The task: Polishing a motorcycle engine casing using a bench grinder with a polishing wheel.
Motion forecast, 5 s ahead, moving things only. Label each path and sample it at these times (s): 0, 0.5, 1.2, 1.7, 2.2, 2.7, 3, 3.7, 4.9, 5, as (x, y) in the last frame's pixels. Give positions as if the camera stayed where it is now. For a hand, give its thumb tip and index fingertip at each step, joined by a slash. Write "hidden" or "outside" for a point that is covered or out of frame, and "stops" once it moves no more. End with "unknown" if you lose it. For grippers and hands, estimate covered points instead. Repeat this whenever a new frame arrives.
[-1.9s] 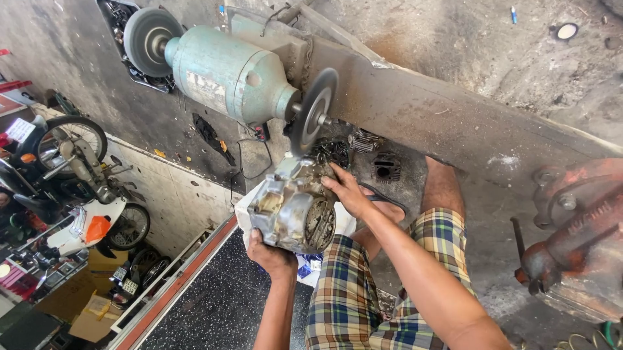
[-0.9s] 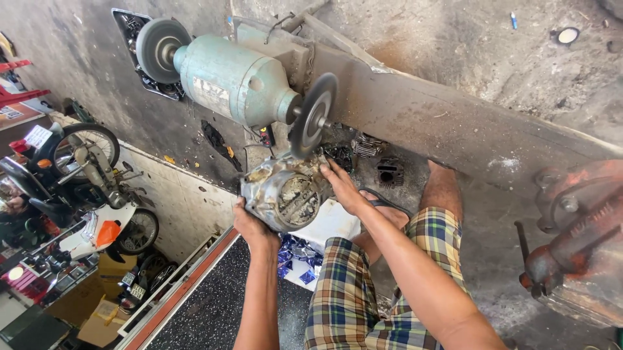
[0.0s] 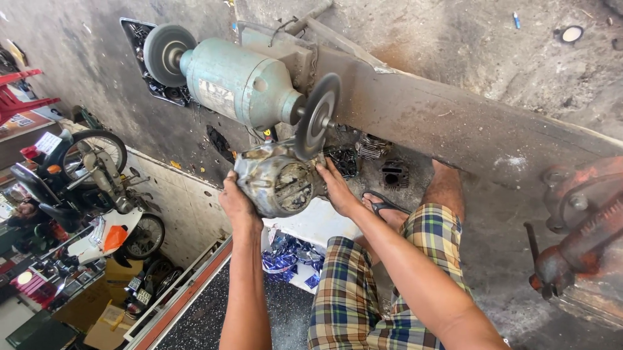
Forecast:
silver metal engine casing: (278, 179) (277, 183) (301, 181) (304, 185) (310, 180) (314, 195) (319, 185) (325, 187) (320, 196) (320, 190)
left hand: (237, 175)/(248, 180) (235, 188)/(251, 193) (265, 167)/(277, 178) (258, 175)/(272, 190) (268, 161)/(284, 181) (273, 179)/(281, 204) (274, 160)/(286, 180) (283, 157)/(293, 165) (289, 182)/(291, 175) (289, 171)/(291, 169)
right hand: (317, 165)/(324, 159) (317, 164)/(321, 155) (335, 166)/(332, 163) (337, 174)/(354, 167) (340, 169)/(358, 167) (359, 163)/(358, 161) (356, 161)/(354, 158) (367, 171)/(386, 169) (348, 177)/(348, 184) (350, 172)/(348, 178)

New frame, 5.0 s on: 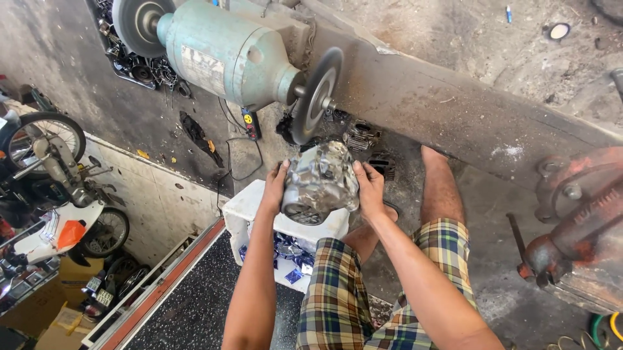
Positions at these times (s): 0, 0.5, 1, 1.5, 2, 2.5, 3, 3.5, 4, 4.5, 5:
silver metal engine casing: (320, 183) (309, 174) (299, 178) (294, 179) (294, 186) (297, 191) (290, 193) (283, 191) (291, 186) (285, 180) (288, 182)
left hand: (288, 162)/(288, 161) (283, 150)/(286, 159) (276, 156)/(281, 166) (260, 162)/(269, 170) (261, 169)/(262, 176) (275, 181)/(255, 190) (261, 186)/(246, 196) (251, 193)/(241, 201) (255, 186)/(256, 198) (253, 187)/(248, 200) (258, 197)/(258, 209)
right hand: (353, 165)/(350, 172) (348, 153)/(342, 166) (339, 153)/(334, 171) (328, 150)/(323, 167) (331, 159)/(323, 161) (333, 166)/(322, 169) (325, 160)/(313, 167) (323, 156)/(315, 163) (328, 154)/(322, 158) (332, 143)/(301, 152) (332, 153)/(309, 156)

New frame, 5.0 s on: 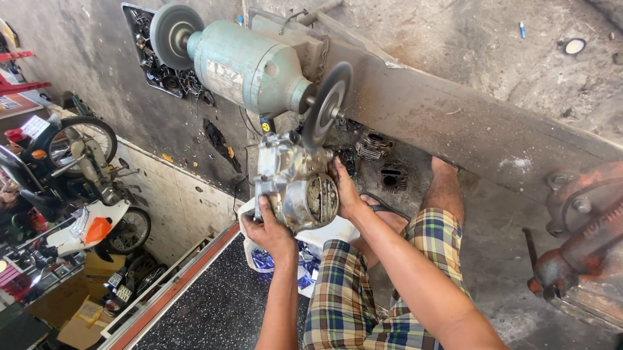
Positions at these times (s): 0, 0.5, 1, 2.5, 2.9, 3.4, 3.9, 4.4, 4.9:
silver metal engine casing: (295, 183) (291, 176) (303, 171) (300, 196) (298, 193) (301, 175) (306, 175) (301, 179) (313, 185)
left hand: (266, 194)/(265, 206) (264, 188)/(263, 200) (275, 175)/(270, 188) (278, 224)/(278, 221) (269, 206)/(283, 203) (287, 191)/(293, 190) (290, 187)/(296, 188) (284, 201)/(291, 195) (297, 203)/(307, 202)
right hand: (338, 157)/(317, 160) (328, 164)/(314, 166) (334, 164)/(316, 168) (324, 172)/(316, 166) (331, 171)/(318, 171) (344, 159)/(340, 154) (347, 158)/(346, 154) (342, 167)/(345, 155) (358, 176)/(362, 167)

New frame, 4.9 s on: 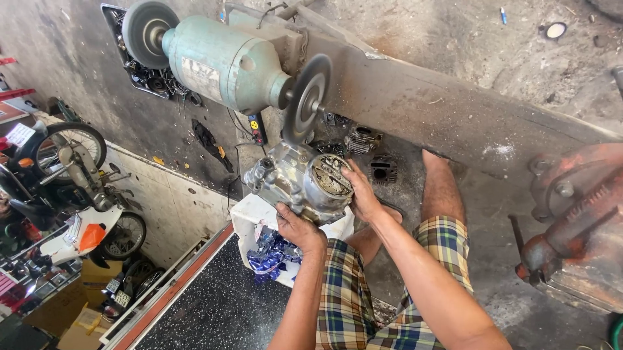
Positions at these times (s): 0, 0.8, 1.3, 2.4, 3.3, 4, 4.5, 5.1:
silver metal engine casing: (299, 182) (302, 181) (297, 186) (307, 175) (304, 172) (288, 174) (302, 193) (335, 221)
left hand: (282, 201)/(293, 199) (280, 196)/(292, 199) (262, 190)/(279, 194) (297, 175)/(286, 165) (292, 200)/(295, 190) (278, 231)/(285, 222) (306, 271)/(317, 259) (297, 239)/(315, 226)
right hand: (345, 170)/(349, 160) (347, 179)/(355, 169) (320, 186)/(331, 168) (310, 181)/(329, 162) (304, 171)/(325, 156) (287, 177)/(309, 155) (300, 188)/(328, 170) (371, 244)/(393, 215)

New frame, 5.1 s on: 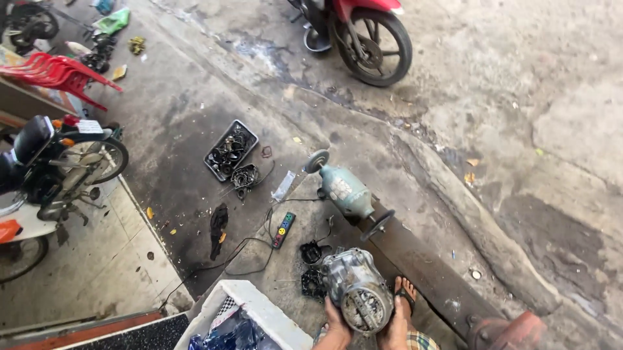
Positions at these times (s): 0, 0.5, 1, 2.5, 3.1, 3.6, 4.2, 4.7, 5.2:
silver metal engine casing: (356, 290) (381, 325) outside (348, 299) (348, 287) (336, 285) (335, 290) (340, 283) (340, 292)
left hand: (320, 311)/(334, 302) (318, 314)/(322, 300) outside/(344, 314) (336, 293)/(321, 283) (335, 277)/(325, 276) (317, 279)/(306, 279) (323, 282)/(311, 294) (355, 292)/(324, 294) (353, 298)/(326, 299)
right hand: (385, 295)/(396, 284) (438, 328)/(420, 325) outside (374, 321)/(379, 302) (356, 306)/(372, 285) (351, 298)/(363, 277) (352, 291)/(354, 281) (369, 272)/(350, 272) (368, 279)/(348, 283)

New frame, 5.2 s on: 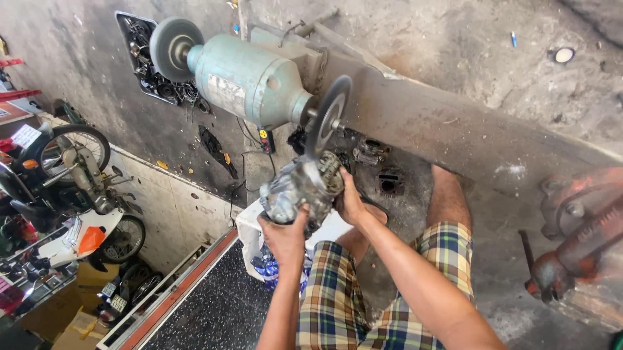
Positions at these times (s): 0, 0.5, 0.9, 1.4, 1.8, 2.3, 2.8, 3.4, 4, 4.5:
silver metal engine casing: (301, 192) (288, 192) (282, 170) (288, 179) (303, 179) (315, 184) (319, 168) (325, 165) (328, 189) (332, 176)
left hand: (311, 206)/(276, 209) (297, 212)/(264, 212) (289, 182)/(261, 189) (288, 183)/(268, 190) (290, 171)/(279, 181) (300, 179)/(291, 184) (273, 157)/(282, 157) (284, 160)/(291, 157) (297, 191)/(297, 180) (295, 152)/(305, 157)
right hand: (345, 163)/(323, 166) (331, 171)/(325, 160) (310, 183)/(317, 153) (318, 172)/(330, 158) (330, 163)/(331, 165) (347, 167)/(351, 166) (350, 169)/(364, 162) (357, 170)/(366, 164) (369, 159)/(364, 165) (368, 154)/(355, 168)

